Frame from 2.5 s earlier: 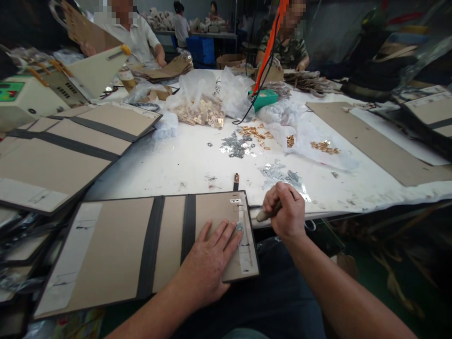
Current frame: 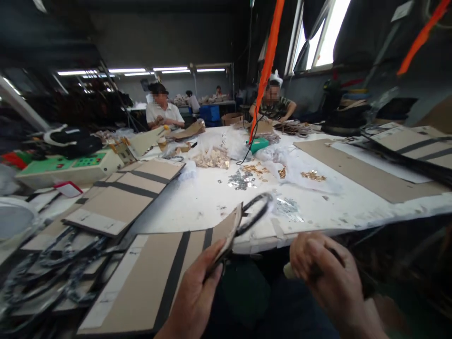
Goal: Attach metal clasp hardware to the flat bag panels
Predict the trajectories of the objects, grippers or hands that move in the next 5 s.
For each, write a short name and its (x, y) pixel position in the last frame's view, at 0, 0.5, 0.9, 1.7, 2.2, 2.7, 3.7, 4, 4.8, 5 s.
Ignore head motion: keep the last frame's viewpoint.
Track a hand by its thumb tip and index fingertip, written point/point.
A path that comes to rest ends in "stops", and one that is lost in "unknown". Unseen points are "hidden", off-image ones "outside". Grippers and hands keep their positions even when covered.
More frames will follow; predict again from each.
bag panel with black handles and beige lining: (169, 278) outside outside (241, 278) (267, 274) (286, 271) (261, 260) (262, 264) (254, 264) (255, 259)
wooden-handled hand tool: (290, 270) hidden hidden hidden hidden hidden (241, 221) (229, 236) (203, 241) (217, 243)
left hand: (218, 269)/(224, 245) outside/(167, 309) outside/(155, 331) (166, 287)/(199, 246) (218, 257)/(148, 175) (183, 261)/(189, 227) (223, 253)/(228, 254) (225, 253)/(228, 255) (221, 254)/(226, 255) (221, 255)/(226, 255)
right hand: (307, 241)/(313, 269) (257, 257)/(265, 262) (274, 250)/(288, 273) outside/(237, 277) unknown

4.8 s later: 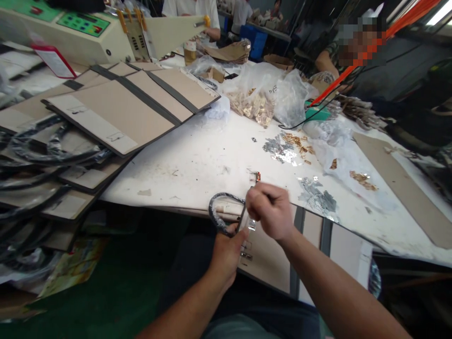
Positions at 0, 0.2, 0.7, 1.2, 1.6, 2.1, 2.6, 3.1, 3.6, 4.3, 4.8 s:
bag panel with black handles and beige lining: (297, 259) (299, 254) (315, 265) (306, 264) (304, 262) (305, 257) (297, 255) (298, 255) (297, 258) (293, 265) (295, 263)
wooden-handled hand tool: (253, 215) (261, 221) (295, 211) (304, 236) (298, 234) (294, 228) hidden hidden hidden hidden hidden
small silver slotted washer: hidden hidden hidden hidden hidden hidden hidden (303, 182) (306, 182) (254, 195) (253, 194)
left hand: (253, 229)/(252, 228) (253, 230)/(251, 228) (257, 236)/(251, 230) (228, 230)/(208, 214) (256, 216)/(256, 196) (255, 211)/(254, 194) (253, 213)/(254, 193) (250, 214)/(253, 194) (251, 219)/(253, 196) (253, 220)/(253, 195) (249, 196)/(248, 187)
right hand: (257, 192)/(262, 213) (268, 200)/(273, 220) (278, 203)/(281, 218) (269, 209)/(265, 208) (265, 208)/(263, 207) (261, 209)/(259, 203) (276, 195)/(273, 195) (307, 186)/(304, 187) (306, 186)/(304, 187) (261, 200)/(257, 200) (261, 201)/(257, 201)

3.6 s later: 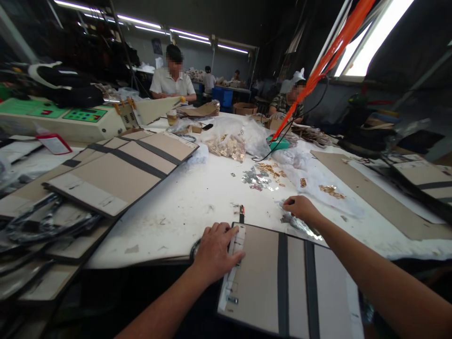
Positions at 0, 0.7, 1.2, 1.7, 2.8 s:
bag panel with black handles and beige lining: (288, 284) (286, 293) (289, 291) (291, 290) (279, 280)
small silver slotted washer: (284, 203) (239, 227) (238, 226) (241, 227) (243, 231)
left hand: (240, 252)/(238, 228) (242, 253)/(238, 227) (235, 228)/(234, 220) (239, 231)/(236, 231) (238, 230)/(233, 231)
right hand: (285, 207)/(284, 209) (246, 230)/(242, 231) (246, 232)/(243, 232) (247, 232)/(246, 230) (257, 189)/(260, 208)

